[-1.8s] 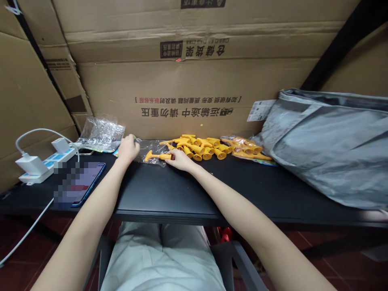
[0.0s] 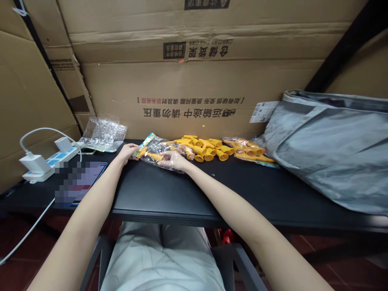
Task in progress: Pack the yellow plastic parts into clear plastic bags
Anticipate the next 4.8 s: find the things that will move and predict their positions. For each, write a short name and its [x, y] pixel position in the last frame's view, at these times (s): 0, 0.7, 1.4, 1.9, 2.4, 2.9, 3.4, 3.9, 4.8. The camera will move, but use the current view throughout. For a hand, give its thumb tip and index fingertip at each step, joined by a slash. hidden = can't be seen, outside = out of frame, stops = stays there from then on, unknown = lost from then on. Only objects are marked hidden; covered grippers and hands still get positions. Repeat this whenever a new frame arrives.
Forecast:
clear plastic bag with colorful header: [155, 151] [158, 157] [150, 154] [150, 154] [150, 155] [154, 158] [160, 162] [160, 162] [154, 155]
yellow T-shaped plastic part: [154, 157] [148, 163] [139, 159] [139, 159] [139, 159] [139, 159] [151, 164] [153, 164] [143, 160]
yellow T-shaped plastic part: [173, 143] [173, 143] [171, 147] [170, 138] [173, 149] [160, 153] [158, 153] [159, 152] [147, 148]
left hand: [143, 148]/[140, 148] [146, 149]/[144, 143] [132, 148]/[128, 143] [132, 148]/[131, 143] [132, 148]/[132, 144] [142, 148]/[142, 144] [147, 141]/[152, 142] [151, 146]/[155, 148] [140, 146]/[142, 147]
right hand: [158, 164]/[158, 156] [154, 170]/[149, 162] [174, 152]/[173, 151] [173, 144]/[174, 140] [178, 152]/[178, 146] [165, 158]/[167, 153] [163, 159]/[163, 154] [163, 157]/[164, 152] [180, 151]/[179, 146]

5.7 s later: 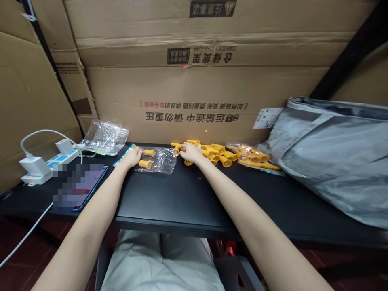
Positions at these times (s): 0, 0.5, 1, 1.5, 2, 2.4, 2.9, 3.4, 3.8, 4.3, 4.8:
clear plastic bag with colorful header: [155, 159] [155, 159] [155, 159] [155, 160] [156, 162] [158, 167] [159, 167] [158, 163] [157, 162] stops
yellow T-shaped plastic part: [144, 164] [144, 164] [144, 164] [144, 164] [144, 164] [144, 164] [150, 169] [150, 168] [150, 166] stops
yellow T-shaped plastic part: [147, 153] [147, 153] [147, 153] [147, 153] [147, 153] [147, 153] [156, 161] [153, 160] [154, 157] stops
yellow T-shaped plastic part: [179, 146] [179, 145] [181, 138] [178, 135] [169, 155] [171, 156] [166, 158] [159, 155] stops
left hand: [141, 150]/[143, 152] [141, 151]/[143, 152] [141, 150]/[143, 152] [143, 150]/[143, 152] [146, 152]/[148, 152] [149, 152]/[151, 156] [152, 151]/[155, 151] [143, 145]/[145, 147] [143, 145]/[146, 148] [147, 150]/[151, 155] [149, 155]/[148, 157]
right hand: [181, 151]/[179, 150] [180, 150]/[173, 150] [179, 138]/[181, 135] [174, 138]/[175, 137] [172, 160]/[175, 159] [175, 158]/[176, 161] [170, 161]/[169, 163] [172, 163]/[167, 157] [171, 161]/[169, 165] [166, 165]/[161, 164] [172, 158]/[165, 158]

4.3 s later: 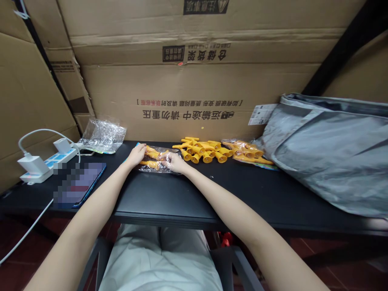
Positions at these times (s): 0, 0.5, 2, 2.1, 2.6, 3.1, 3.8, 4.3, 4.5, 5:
yellow T-shaped plastic part: hidden hidden [189, 134] [189, 132] [172, 157] [169, 162] [161, 161] [161, 162] [161, 161] hidden
left hand: [145, 148]/[148, 153] [147, 152]/[146, 154] [142, 150]/[141, 152] [142, 150]/[141, 152] [144, 151]/[142, 153] [149, 149]/[147, 153] [148, 147]/[148, 151] [151, 153]/[148, 149] [151, 153]/[148, 149] [143, 143]/[144, 145]
right hand: [163, 162]/[159, 161] [169, 155]/[163, 155] [187, 133]/[192, 128] [185, 131]/[191, 126] [174, 160]/[170, 159] [164, 161]/[160, 156] [163, 163]/[160, 160] [170, 156]/[165, 155] [172, 158]/[171, 156] [165, 157]/[167, 151]

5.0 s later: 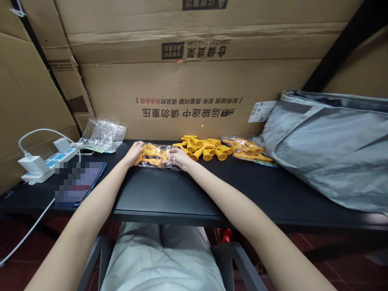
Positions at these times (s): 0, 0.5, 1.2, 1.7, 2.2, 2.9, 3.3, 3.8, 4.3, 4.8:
yellow T-shaped plastic part: [150, 151] [149, 151] [149, 149] [149, 149] [143, 146] [143, 146] [143, 146] [143, 146] [149, 149] [152, 150]
yellow T-shaped plastic part: [181, 147] [181, 147] [181, 147] [181, 147] [181, 147] [181, 147] [180, 143] [174, 144] [166, 154] [160, 153]
left hand: [143, 142]/[144, 144] [143, 147]/[142, 145] [145, 148]/[143, 146] [145, 149]/[143, 147] [137, 147]/[137, 145] [134, 147]/[136, 144] [133, 147]/[135, 144] [136, 148]/[137, 144] [142, 149]/[143, 146] [148, 144]/[147, 146]
right hand: [165, 156]/[168, 150] [165, 157]/[168, 153] [162, 157]/[164, 155] [160, 162]/[159, 161] [187, 139]/[182, 137] [181, 155]/[183, 150] [181, 144]/[184, 140] [171, 148]/[168, 138] [170, 158]/[167, 154] [165, 156]/[161, 154]

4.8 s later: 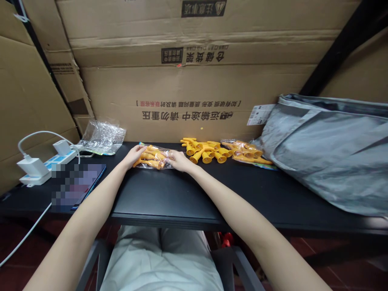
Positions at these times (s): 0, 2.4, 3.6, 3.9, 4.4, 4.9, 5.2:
right hand: [164, 159]/[160, 156] [166, 155]/[170, 152] [166, 154]/[171, 161] [171, 143]/[171, 154] [168, 155]/[169, 158] [167, 157]/[170, 159] [172, 157]/[174, 159]

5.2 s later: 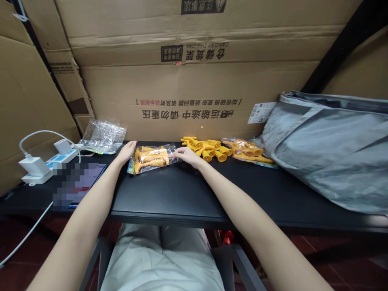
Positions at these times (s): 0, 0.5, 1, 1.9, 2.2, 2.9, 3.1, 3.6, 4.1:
clear plastic bag with colorful header: [152, 158] [152, 164] [158, 166] [158, 166] [158, 167] [161, 170] stops
yellow T-shaped plastic part: [149, 164] [159, 172] [170, 172] [169, 171] [169, 171] [173, 174] stops
yellow T-shaped plastic part: [145, 154] [144, 163] [150, 167] [150, 168] [151, 168] [153, 171] stops
yellow T-shaped plastic part: [152, 150] [145, 158] [147, 163] [146, 164] [146, 164] [147, 168] stops
yellow T-shaped plastic part: [158, 158] [158, 163] [164, 164] [164, 164] [164, 164] [167, 168] stops
yellow T-shaped plastic part: [153, 155] [151, 162] [157, 166] [157, 167] [157, 168] [159, 171] stops
left hand: [136, 142]/[139, 143] [138, 150]/[138, 157] [148, 154]/[144, 162] [150, 150]/[145, 149] [149, 149]/[143, 147] [150, 152]/[145, 151] [151, 153]/[145, 153] [150, 152]/[148, 151] [145, 157]/[146, 153]
right hand: [172, 156]/[174, 158] [175, 150]/[177, 147] [174, 152]/[176, 149] [174, 153]/[177, 146] [174, 153]/[175, 145] [172, 150]/[173, 150] stops

